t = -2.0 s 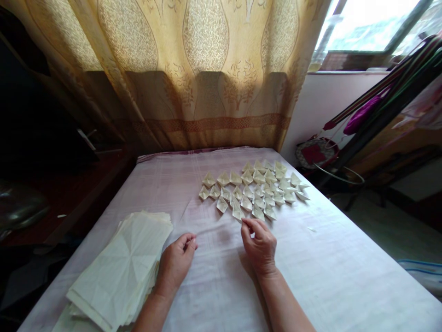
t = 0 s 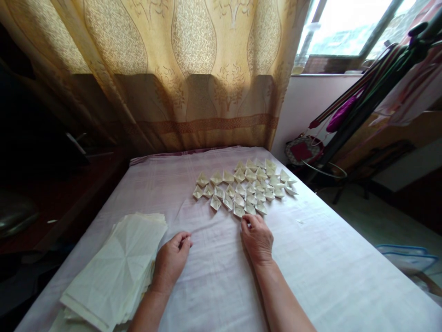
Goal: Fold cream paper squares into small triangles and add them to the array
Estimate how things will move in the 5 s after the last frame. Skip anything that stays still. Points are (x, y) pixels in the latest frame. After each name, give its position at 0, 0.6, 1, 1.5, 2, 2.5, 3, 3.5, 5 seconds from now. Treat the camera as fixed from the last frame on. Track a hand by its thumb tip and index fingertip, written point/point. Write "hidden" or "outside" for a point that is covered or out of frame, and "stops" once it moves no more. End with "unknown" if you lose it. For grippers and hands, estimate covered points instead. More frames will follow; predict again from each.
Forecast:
creased cream paper square: (124, 257) (124, 257) (124, 257) (124, 257) (125, 257) (127, 261) (125, 266) (129, 264) (212, 264)
left hand: (187, 238)/(191, 237) (186, 240)/(191, 237) (187, 254)/(192, 247) (141, 273)/(138, 258) (136, 272)/(136, 262) (137, 272)/(136, 265) (119, 266)/(120, 271) (128, 261)/(118, 273) (204, 298)/(210, 298)
right hand: (246, 217)/(242, 219) (241, 220)/(237, 219) (226, 243)/(221, 244) (229, 253)/(225, 253) (233, 259)/(228, 259) (232, 259)/(228, 259) (232, 260)/(228, 260) (231, 259)/(228, 258) (244, 269)/(231, 262)

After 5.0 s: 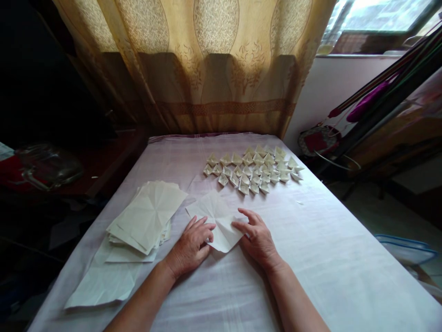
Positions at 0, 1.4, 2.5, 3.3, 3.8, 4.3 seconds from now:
creased cream paper square: (216, 221) (213, 206) stops
left hand: (207, 245)/(212, 245) (224, 234)/(224, 219) (224, 233)/(222, 215) stops
right hand: (242, 230)/(231, 224) (231, 214)/(232, 220) (230, 212)/(227, 212) stops

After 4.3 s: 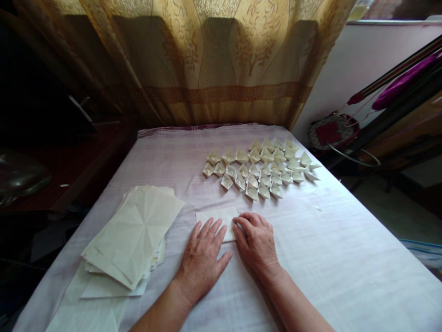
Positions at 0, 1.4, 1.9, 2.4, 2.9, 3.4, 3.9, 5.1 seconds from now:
left hand: (230, 251)/(227, 228) (231, 251)/(227, 227) (227, 249)/(227, 228) (228, 250)/(227, 227) (230, 252)/(229, 228) (229, 254)/(233, 233) (226, 257)/(229, 236) (202, 280)/(205, 251)
right hand: (236, 225)/(233, 221) (238, 225)/(235, 219) (234, 233)/(241, 211) (247, 234)/(245, 214) (238, 251)/(230, 235) stops

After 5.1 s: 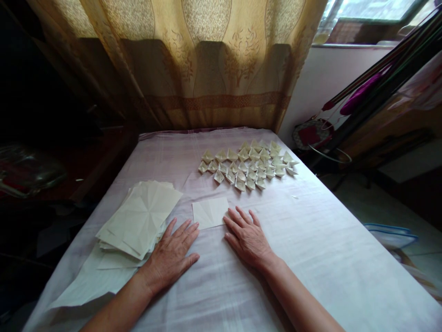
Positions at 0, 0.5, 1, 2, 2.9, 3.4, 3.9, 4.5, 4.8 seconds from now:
creased cream paper square: (211, 213) (211, 213) (211, 213) (213, 212) (213, 222) stops
left hand: (197, 254)/(200, 233) (197, 253)/(199, 232) (194, 238)/(199, 232) (215, 233)/(216, 237) (204, 226)/(203, 208) (223, 251)/(225, 229) stops
right hand: (226, 233)/(221, 219) (221, 244)/(217, 223) (230, 236)/(230, 219) (221, 230)/(214, 227) (227, 221)/(227, 228) (226, 220)/(226, 211) (227, 219)/(226, 215) (226, 220)/(221, 216) (225, 220)/(221, 217)

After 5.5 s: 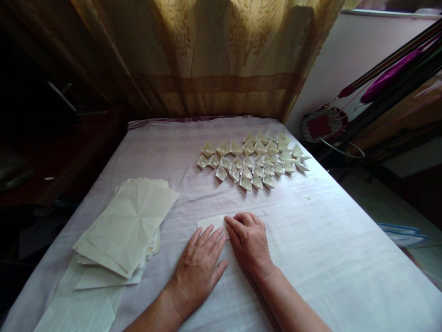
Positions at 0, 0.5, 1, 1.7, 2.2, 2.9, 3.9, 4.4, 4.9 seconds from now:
left hand: (226, 260)/(227, 237) (226, 259)/(228, 236) (227, 259)/(228, 236) (226, 258)/(229, 237) (212, 262)/(218, 244) (204, 266)/(206, 252) (211, 242)/(211, 236) (215, 247)/(221, 234) (199, 241)/(205, 228)
right hand: (229, 225)/(224, 219) (229, 224)/(225, 218) (227, 218)/(228, 219) (234, 230)/(233, 222) (236, 229)/(234, 229) (209, 263)/(204, 233) (227, 236)/(230, 215) (222, 247)/(217, 224) (226, 256)/(222, 229)

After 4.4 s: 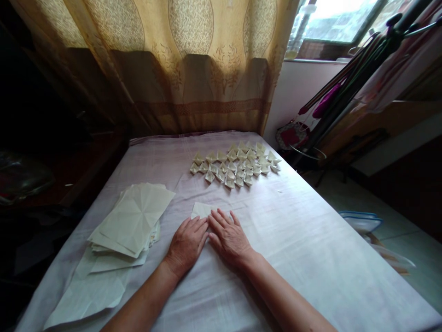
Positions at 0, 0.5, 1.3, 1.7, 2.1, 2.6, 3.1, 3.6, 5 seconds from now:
creased cream paper square: (204, 211) (206, 214) (207, 211) (207, 211) (207, 224) stops
left hand: (206, 234)/(211, 224) (193, 229)/(198, 220) (208, 225)/(210, 227) (209, 222)/(210, 227) (198, 237)/(204, 236) (199, 235)/(199, 235) (196, 227)/(197, 213) (198, 232)/(204, 224) (201, 237)/(205, 226)
right hand: (212, 233)/(208, 217) (215, 240)/(211, 221) (217, 235)/(213, 219) (220, 228)/(214, 216) (221, 233)/(211, 226) (214, 232)/(211, 233) (211, 222)/(213, 228) (211, 221)/(214, 228) (212, 220)/(213, 218)

